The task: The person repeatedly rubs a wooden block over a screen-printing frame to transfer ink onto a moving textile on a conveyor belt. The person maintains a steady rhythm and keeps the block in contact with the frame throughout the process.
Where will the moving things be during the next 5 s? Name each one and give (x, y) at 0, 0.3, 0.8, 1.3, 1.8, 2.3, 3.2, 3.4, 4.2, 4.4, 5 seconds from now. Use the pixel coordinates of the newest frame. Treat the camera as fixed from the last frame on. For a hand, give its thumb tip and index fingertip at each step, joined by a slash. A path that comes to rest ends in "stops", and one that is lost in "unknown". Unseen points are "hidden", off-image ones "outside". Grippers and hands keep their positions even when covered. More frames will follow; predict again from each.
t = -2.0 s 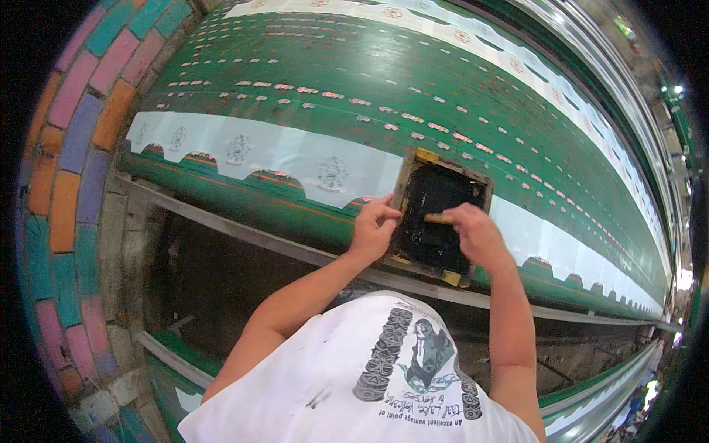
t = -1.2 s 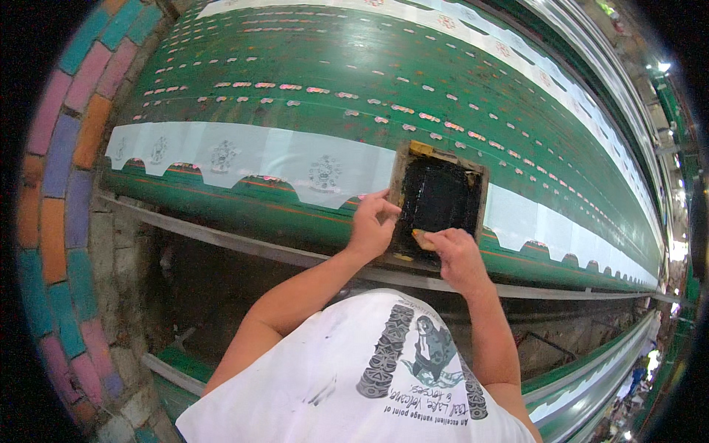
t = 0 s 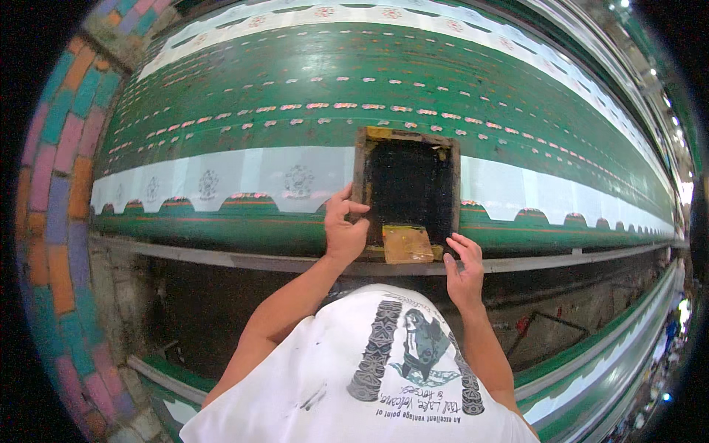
wooden screen-printing frame: (407, 196) (410, 194) (413, 194) (412, 195) (410, 199) (410, 198) (487, 202) (502, 200) (496, 201) stops
wooden squeegee block: (407, 245) (408, 243) (409, 234) (413, 162) (409, 197) (405, 241) (487, 245) (501, 243) (502, 186) (500, 167) (497, 233)
left hand: (362, 220)/(364, 210) (365, 218)/(367, 210) (372, 219)/(373, 210) (367, 210)/(369, 203) (366, 213)/(367, 204) (367, 212)/(369, 192) (449, 223)/(454, 213) (461, 222)/(466, 214) (458, 213)/(461, 205) stops
right hand: (446, 256)/(450, 240) (414, 265)/(412, 245) (426, 242)/(409, 230) (429, 167)/(406, 160) (422, 206)/(403, 194) (411, 259)/(399, 237) (515, 253)/(519, 237) (525, 253)/(529, 239) (517, 190)/(507, 182) (511, 174)/(497, 162) (508, 245)/(496, 230)

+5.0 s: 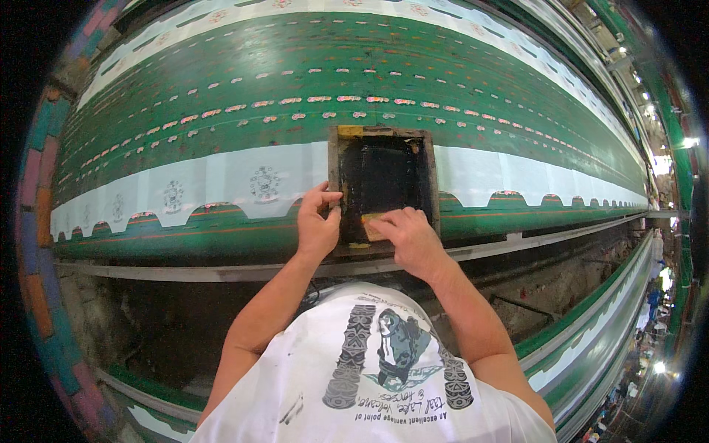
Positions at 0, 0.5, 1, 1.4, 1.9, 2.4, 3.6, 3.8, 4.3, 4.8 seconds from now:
wooden screen-printing frame: (383, 190) (384, 189) (459, 189) (470, 189) (467, 187) (469, 190) (495, 187) (517, 190) (529, 190) (525, 191)
wooden squeegee block: (379, 227) (386, 239) (461, 234) (478, 231) (481, 203) (470, 157) (496, 230) (518, 227) (541, 225) (538, 198)
left hand: (337, 208)/(337, 195) (337, 219)/(340, 203) (420, 216)/(426, 206) (433, 214)/(435, 206) (431, 209)/(433, 200) (432, 203)/(434, 197) (459, 211)/(466, 200) (486, 209)/(492, 201) (506, 209)/(510, 202) (500, 203)/(502, 198)
right hand: (397, 240)/(376, 223) (415, 247)/(420, 229) (493, 236)/(494, 226) (484, 252)/(486, 238) (496, 205)/(479, 204) (481, 163)/(465, 156) (518, 228)/(519, 218) (538, 227)/(539, 217) (542, 237)/(545, 225) (544, 200)/(537, 199)

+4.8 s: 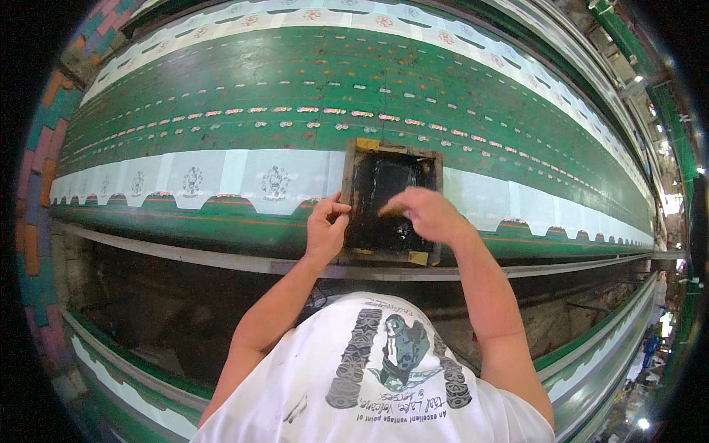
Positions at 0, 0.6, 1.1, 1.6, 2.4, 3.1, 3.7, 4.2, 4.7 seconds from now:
wooden screen-printing frame: (391, 203) (392, 204) (392, 202) (418, 203) (478, 213) (478, 219) (479, 216) (483, 213) (526, 213)
wooden squeegee block: (391, 210) (390, 196) (387, 244) (416, 250) (485, 253) (486, 180) (483, 237) (489, 252) (523, 253)
left hand: (344, 216)/(345, 209) (347, 218)/(350, 207) (348, 220)/(351, 203) (370, 224)/(375, 214) (443, 231)/(447, 224) (440, 227)/(442, 218) (443, 224)/(445, 214) (442, 231)/(446, 219) (492, 230)/(498, 223)
right hand: (406, 215)/(387, 211) (406, 206)/(386, 194) (393, 261)/(381, 241) (450, 256)/(454, 243) (486, 268)/(487, 253) (494, 190)/(481, 182) (492, 247)/(480, 234) (501, 262)/(507, 245) (537, 263)/(542, 251)

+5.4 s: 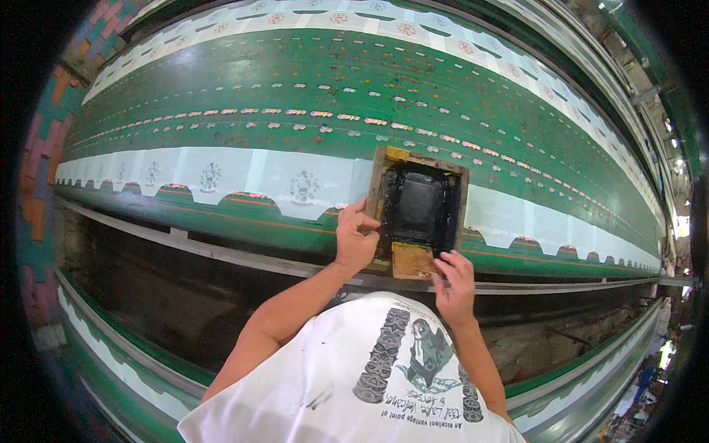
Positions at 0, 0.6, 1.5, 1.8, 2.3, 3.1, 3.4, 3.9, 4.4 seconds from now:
wooden screen-printing frame: (415, 213) (411, 212) (408, 219) (407, 216) (408, 214) (499, 231) (496, 229) stops
wooden squeegee block: (412, 261) (404, 251) (406, 206) (403, 235) (404, 259) (494, 269) (497, 269) (503, 211) (499, 224)
left hand: (372, 231)/(374, 224) (370, 230)/(369, 225) (364, 235)/(366, 231) (363, 230)/(366, 226) (363, 229)/(366, 223) (459, 242)/(463, 239) (461, 242)/(464, 239) (459, 236)/(462, 230) (461, 238)/(462, 233)
right hand: (431, 278)/(437, 262) (418, 264)/(404, 248) (419, 211)/(406, 199) (413, 245)/(398, 231) (414, 275)/(419, 255) (509, 282)/(515, 270) (496, 284)/(496, 269) (516, 219)/(506, 210) (509, 232)/(498, 222)

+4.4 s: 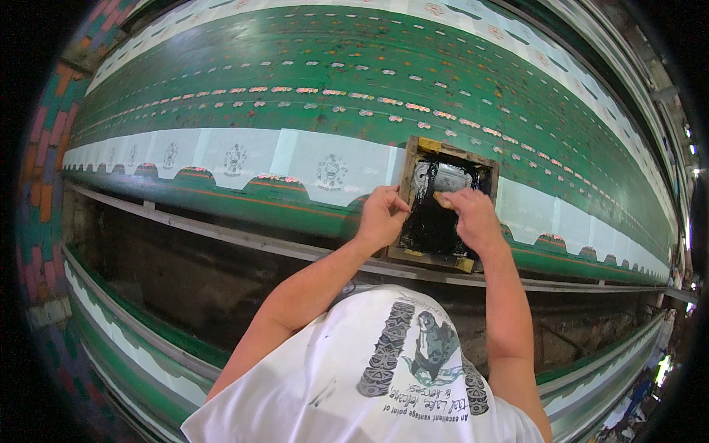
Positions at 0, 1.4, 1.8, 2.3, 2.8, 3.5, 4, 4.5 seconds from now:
wooden screen-printing frame: (443, 205) (511, 223) (523, 225) (521, 223) (520, 226) (518, 226) (526, 226) (561, 236)
wooden squeegee block: (448, 199) (504, 262) (520, 266) (527, 243) (531, 198) (523, 257) (525, 265) (555, 270)
left hand: (403, 213)/(402, 208) (470, 233)/(478, 229) (489, 237)/(494, 233) (487, 232)/(491, 227) (484, 230)/(490, 224) (484, 228)/(488, 221) (486, 236)/(493, 226) (531, 245)/(537, 240)
right hand: (461, 210)/(445, 196) (526, 276)/(535, 262) (521, 284)/(526, 270) (539, 246)/(530, 238) (540, 208)/(531, 196) (531, 265)/(525, 254) (535, 276)/(542, 262) (567, 281)/(572, 270)

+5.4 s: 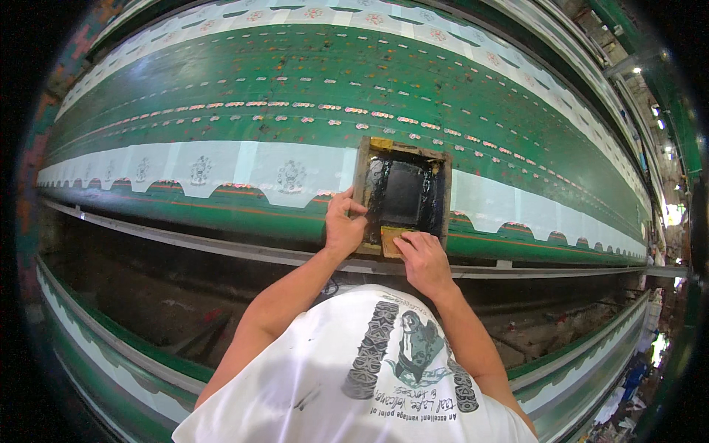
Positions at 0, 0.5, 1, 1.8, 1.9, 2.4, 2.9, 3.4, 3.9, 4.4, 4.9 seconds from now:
wooden screen-printing frame: (401, 199) (399, 200) (398, 203) (399, 202) (398, 202) (434, 205) (486, 212) (483, 210) stops
wooden squeegee block: (399, 243) (403, 190) (401, 182) (395, 244) (395, 243) (435, 249) (486, 253) (488, 250) (487, 191) (482, 208) (481, 247)
left hand: (359, 216)/(360, 209) (357, 209)/(357, 201) (356, 212)/(354, 202) (360, 213)/(363, 198) (360, 214)/(363, 200) (392, 219)/(399, 211) (450, 227)/(456, 221) (449, 225)/(452, 222) (447, 222)/(449, 218) (444, 225)/(446, 221) (448, 225)/(450, 214)
right hand: (404, 257)/(399, 240) (420, 197)/(402, 188) (417, 190)/(401, 179) (398, 262)/(399, 241) (404, 259)/(407, 238) (457, 263)/(464, 248) (499, 269)/(504, 254) (497, 258)/(490, 248) (502, 196)/(488, 188) (493, 218)/(482, 205) (487, 259)/(480, 245)

